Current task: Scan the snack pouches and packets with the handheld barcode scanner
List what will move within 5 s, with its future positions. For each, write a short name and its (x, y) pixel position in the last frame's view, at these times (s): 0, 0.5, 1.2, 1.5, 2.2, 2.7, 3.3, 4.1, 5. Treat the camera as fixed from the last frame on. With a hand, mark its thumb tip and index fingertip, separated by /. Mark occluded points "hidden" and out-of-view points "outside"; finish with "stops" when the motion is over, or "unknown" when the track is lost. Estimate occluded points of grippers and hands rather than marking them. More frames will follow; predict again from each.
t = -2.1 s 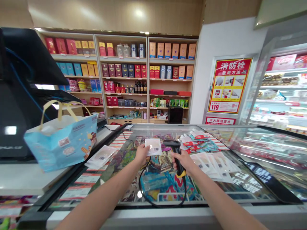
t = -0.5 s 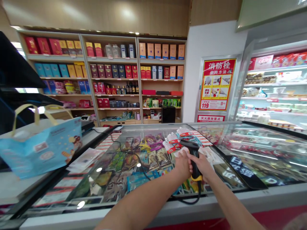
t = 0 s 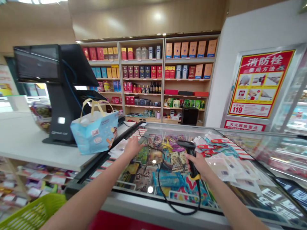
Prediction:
black and yellow barcode scanner: (191, 157) (168, 155) (167, 153) (166, 154) (166, 155) (166, 156) (197, 164) (232, 172) (170, 151)
white snack packet: (120, 148) (125, 148) (133, 140) (138, 141) (148, 142) (148, 142) (173, 148) (211, 162) (209, 166)
left hand: (143, 145)/(139, 140) (125, 149)/(121, 145) (129, 137)/(128, 138) unknown
right hand: (183, 154)/(188, 158) (161, 151)/(165, 153) (160, 153)/(164, 154) (160, 153)/(164, 154) (159, 157)/(163, 158) (159, 157)/(162, 157) (188, 160)/(192, 164) (220, 167)/(227, 172) (164, 150)/(167, 153)

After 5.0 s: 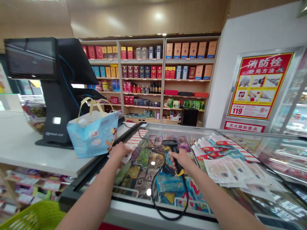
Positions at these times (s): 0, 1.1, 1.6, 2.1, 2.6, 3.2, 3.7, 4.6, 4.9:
black and yellow barcode scanner: (175, 154) (167, 160) (167, 161) (176, 157) (226, 167) (228, 171) (183, 158) (170, 157) (170, 158)
white snack packet: (126, 153) (143, 147) (143, 147) (146, 146) (203, 160) (204, 158) (221, 171) stops
white snack packet: hidden (119, 154) (119, 154) (119, 154) (119, 154) (119, 154) (119, 154) (129, 154) (137, 145)
left hand: (130, 150)/(124, 147) (139, 143)/(138, 144) (138, 143)/(139, 143) (142, 142)/(142, 143) (202, 157)/(199, 154) (198, 155)/(195, 157) (135, 145)/(132, 144) (132, 155)/(126, 152) (134, 143)/(132, 142)
right hand: (168, 153)/(172, 156) (160, 162)/(165, 164) (160, 163)/(163, 163) (169, 156)/(173, 159) (214, 163)/(220, 166) (218, 166)/(222, 170) (175, 156)/(179, 160) (163, 158)/(167, 158) (162, 158)/(166, 159)

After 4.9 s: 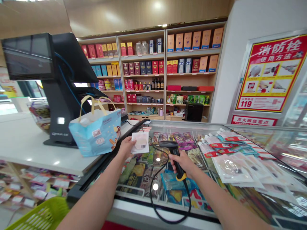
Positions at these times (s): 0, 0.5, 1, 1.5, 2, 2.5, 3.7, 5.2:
black and yellow barcode scanner: (175, 156) (170, 161) (170, 162) (210, 161) (264, 176) (263, 181) (239, 147) (225, 152)
white snack packet: (140, 142) (145, 144) (146, 144) (170, 146) (195, 153) (227, 162) (197, 137) (199, 132)
left hand: (138, 141)/(135, 139) (142, 142)/(141, 141) (142, 142)/(141, 141) (166, 146)/(163, 142) unknown
right hand: (167, 156)/(171, 157) (163, 162)/(166, 162) (162, 162)/(166, 162) (200, 158)/(204, 161) (249, 169)/(254, 175) (250, 172)/(254, 183) (232, 148)/(234, 152) (216, 149)/(219, 153)

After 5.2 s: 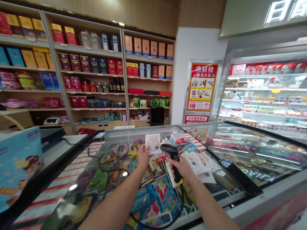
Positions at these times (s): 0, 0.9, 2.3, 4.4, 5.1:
black and yellow barcode scanner: (175, 160) (181, 156) (197, 168) (186, 139) (198, 149)
white snack packet: (153, 144) (167, 154) (182, 170) (183, 171) (185, 168)
left hand: (149, 145)/(148, 145) (164, 152)/(159, 154) (185, 188)/(176, 163) (174, 138)/(171, 131) (183, 182)/(173, 153)
right hand: (167, 159)/(171, 161) (174, 154)/(176, 155) (191, 165)/(191, 165) (180, 138)/(181, 140) unknown

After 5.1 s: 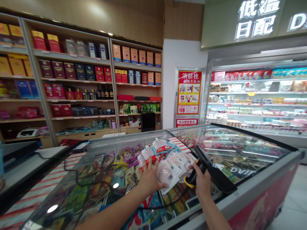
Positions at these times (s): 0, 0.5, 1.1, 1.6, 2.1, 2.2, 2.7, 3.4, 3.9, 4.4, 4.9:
black and yellow barcode scanner: (181, 153) (190, 159) (185, 152) (179, 152) (176, 154) (176, 154) (167, 159) (160, 170) (160, 169) (156, 170) (101, 185)
white snack packet: (166, 174) (171, 171) (166, 164) (160, 165) (161, 163) (160, 162) (140, 153) (138, 154) (139, 153) (129, 157) (38, 192)
left hand: (166, 190)/(158, 160) (173, 190)/(166, 163) (169, 181)/(162, 158) (164, 175)/(153, 167) (161, 175)/(153, 166) (160, 175)/(153, 167) (138, 157)/(137, 157) (136, 158)/(135, 157) (136, 158)/(135, 157) (127, 160)/(127, 158) (39, 194)/(39, 193)

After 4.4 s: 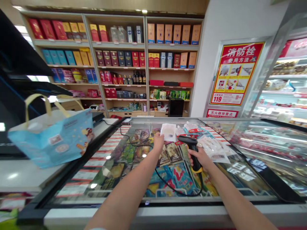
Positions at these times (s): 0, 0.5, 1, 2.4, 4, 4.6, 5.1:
black and yellow barcode scanner: (193, 149) (149, 148) (117, 153) (215, 147) (201, 152) (141, 149) (113, 152)
white snack packet: (168, 132) (117, 140) (108, 143) (105, 144) (105, 144) (105, 144) hidden
white snack packet: (211, 148) (211, 148) (211, 148) (200, 146) (181, 134) (117, 140) (98, 147)
left hand: (163, 135)/(162, 134) (111, 143)/(111, 143) (98, 146)/(99, 143) (196, 151)/(186, 141) (173, 134)/(173, 133) (116, 139)/(117, 140) (97, 147)/(99, 142)
right hand: (186, 149)/(189, 151) (143, 148)/(147, 150) (108, 155)/(113, 155) (208, 145)/(210, 147) (194, 150)/(196, 150) (134, 151)/(139, 151) (104, 155)/(110, 153)

